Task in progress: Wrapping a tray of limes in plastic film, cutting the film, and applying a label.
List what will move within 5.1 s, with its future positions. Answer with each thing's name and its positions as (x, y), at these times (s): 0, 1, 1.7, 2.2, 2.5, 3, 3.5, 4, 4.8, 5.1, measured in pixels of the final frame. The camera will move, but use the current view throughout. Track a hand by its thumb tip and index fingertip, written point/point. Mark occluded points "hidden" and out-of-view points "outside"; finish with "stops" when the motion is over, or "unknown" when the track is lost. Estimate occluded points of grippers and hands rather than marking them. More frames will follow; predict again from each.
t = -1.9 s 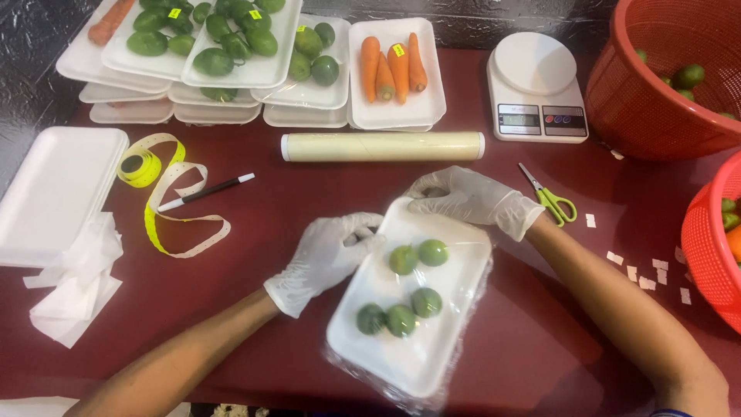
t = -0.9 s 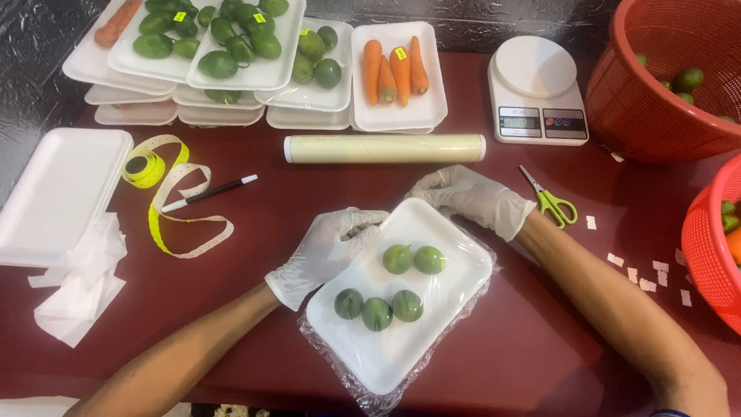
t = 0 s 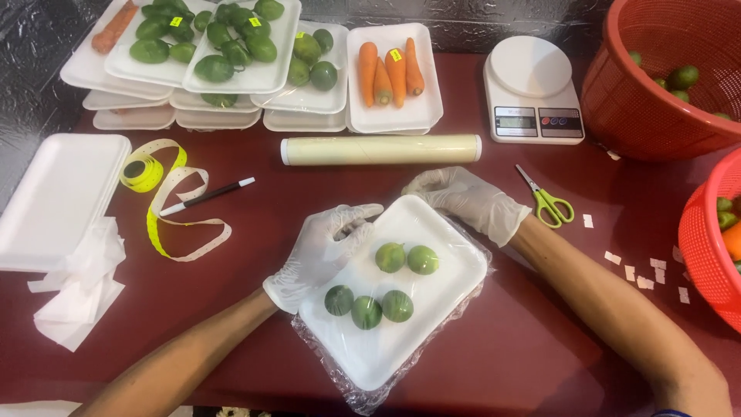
white foam tray of five limes in plastic film: (393, 291) (389, 283) (383, 294) (380, 294) (379, 294) (373, 288) (375, 297) (372, 288) stops
left hand: (369, 228)/(380, 210) (363, 221)/(368, 202) (365, 211)/(374, 190) (369, 211)/(376, 200) (373, 209)/(379, 199) (359, 204)/(368, 198) (357, 202)/(364, 212) (347, 195)/(354, 205) stops
right hand: (405, 202)/(403, 194) (414, 203)/(400, 196) (386, 213)/(374, 211) (398, 209)/(396, 214) (385, 208)/(378, 207) (386, 210)/(375, 212) (377, 220)/(375, 215) (401, 203)/(408, 217) (416, 205)/(413, 211) (416, 209)/(409, 210)

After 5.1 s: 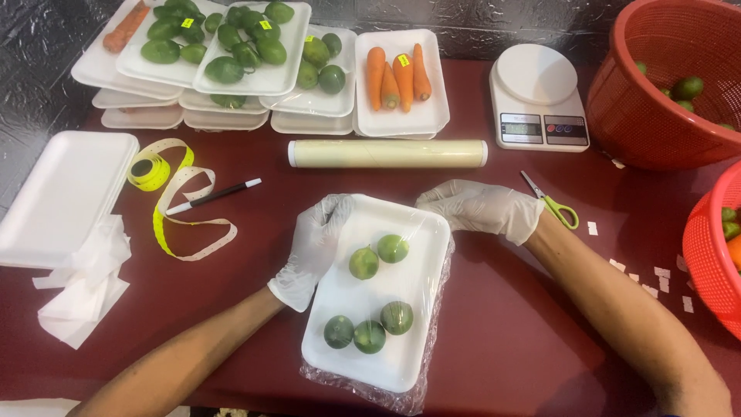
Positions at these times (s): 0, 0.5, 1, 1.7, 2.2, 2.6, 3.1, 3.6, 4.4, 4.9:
white foam tray of five limes in plastic film: (376, 291) (373, 275) (372, 270) (371, 258) (373, 258) (381, 261) (389, 267) (391, 268) (394, 273) (386, 249)
left hand: (352, 197)/(361, 206) (336, 190)/(348, 198) (326, 186)/(338, 194) (318, 184)/(328, 188) (314, 186)/(320, 186) (337, 181)/(343, 176) (328, 188)/(337, 202) (325, 192)/(338, 203) (359, 197)/(365, 192) (337, 180)/(343, 187)
right hand: (423, 213)/(414, 213) (419, 174)/(394, 194) (417, 191)/(412, 197) (411, 182)/(410, 199) (392, 173)/(403, 198) (401, 178)/(397, 188) (405, 187)/(404, 195) (399, 176)/(395, 181) (396, 181)/(391, 176) (393, 184)/(387, 197)

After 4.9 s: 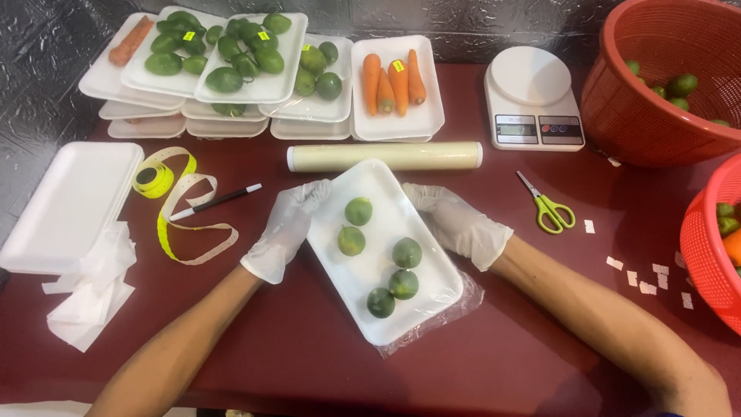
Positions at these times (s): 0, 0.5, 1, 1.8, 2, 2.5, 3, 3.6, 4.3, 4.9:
white foam tray of five limes in plastic film: (382, 251) (386, 253) (391, 273) (373, 265) (369, 256) (370, 255) (375, 249) (388, 278) (396, 289) (373, 276)
left hand: (333, 184)/(339, 191) (331, 186)/(340, 211) (345, 198)/(352, 198) (347, 195)/(357, 198) (336, 190)/(347, 193) (335, 182)/(346, 195) (337, 189)/(346, 199) (364, 228)/(359, 225) (349, 230)/(351, 229) (337, 215)/(347, 210)
right hand: (386, 188)/(381, 200) (383, 197)/(374, 186) (376, 217)/(363, 218) (405, 220)/(402, 224) (409, 218)/(407, 221) (396, 222)/(390, 217) (399, 204)/(398, 217) (392, 223)/(400, 235) (384, 237)/(383, 230) (420, 224)/(423, 232)

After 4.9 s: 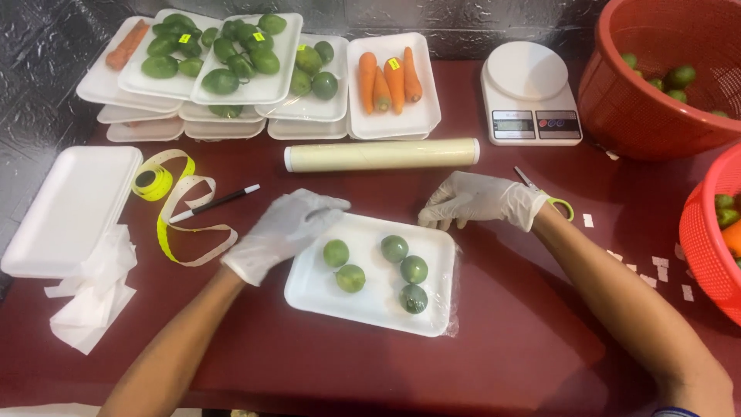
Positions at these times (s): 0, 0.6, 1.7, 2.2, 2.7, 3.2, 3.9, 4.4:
white foam tray of five limes in plastic film: (373, 273) (354, 235) (369, 229) (373, 244) (369, 277) (370, 281) (371, 280) (373, 260)
left hand: (336, 213)/(346, 208) (312, 187)/(318, 185) (313, 188)/(320, 192) (323, 200)/(335, 201) (351, 222)/(357, 214) (361, 231)/(361, 233) (388, 222)/(388, 225) (380, 197)/(382, 203)
right hand: (419, 221)/(423, 228) (419, 188)/(413, 185) (418, 170)/(422, 180) (401, 178)/(402, 187) (398, 205)/(398, 208) (400, 211)/(397, 209) (403, 204)/(407, 189) (432, 194)/(434, 205)

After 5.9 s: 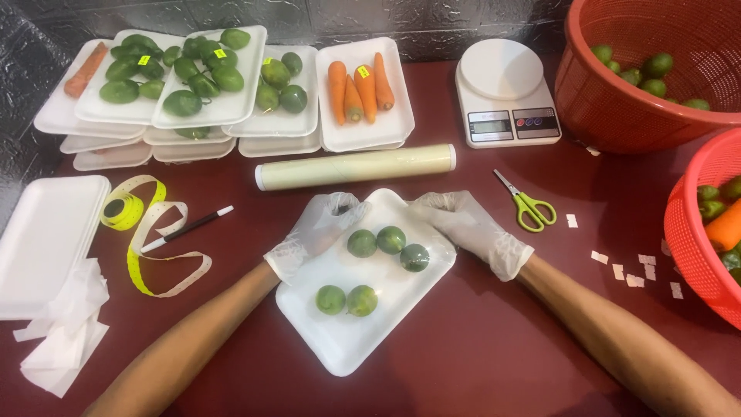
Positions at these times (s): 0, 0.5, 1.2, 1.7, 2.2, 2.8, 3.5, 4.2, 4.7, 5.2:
white foam tray of five limes in plastic film: (365, 280) (355, 282) (359, 281) (357, 282) (354, 296) (351, 287) (357, 276) (361, 281) (368, 264) (357, 264)
left hand: (362, 213)/(360, 221) (361, 188)/(372, 187) (360, 188)/(371, 190) (359, 187)/(370, 188) (373, 203)/(376, 208) (367, 193)/(371, 199) (352, 181)/(360, 188) (370, 191)/(373, 196) (351, 184)/(356, 176) (335, 201)/(334, 182)
right hand: (411, 214)/(407, 221) (417, 203)/(419, 222) (416, 218)/(407, 200) (415, 220)/(401, 224) (402, 220)/(391, 227) (410, 223)/(407, 210) (407, 204)/(401, 224) (404, 207)/(401, 224) (408, 195)/(414, 177) (386, 364)/(378, 342)

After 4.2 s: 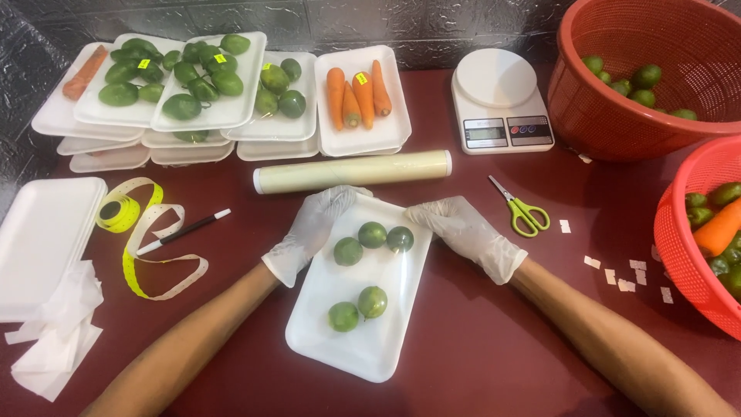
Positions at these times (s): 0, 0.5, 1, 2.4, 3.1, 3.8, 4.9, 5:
white foam tray of five limes in plastic film: (359, 285) (366, 268) (355, 268) (365, 225) (361, 233) stops
left hand: (368, 195)/(371, 201) (349, 188)/(354, 181) (333, 205)/(332, 187) (351, 255)/(356, 242) (352, 272)/(367, 253) (360, 273)/(363, 255) (336, 257)/(351, 246) (328, 256)/(345, 252)
right hand: (402, 212)/(398, 229) (406, 200)/(411, 182) (383, 367)/(376, 345) (384, 252)/(389, 209) (373, 258)/(375, 245) (372, 257)/(373, 242) (369, 262)/(370, 239) (369, 262)/(373, 239)

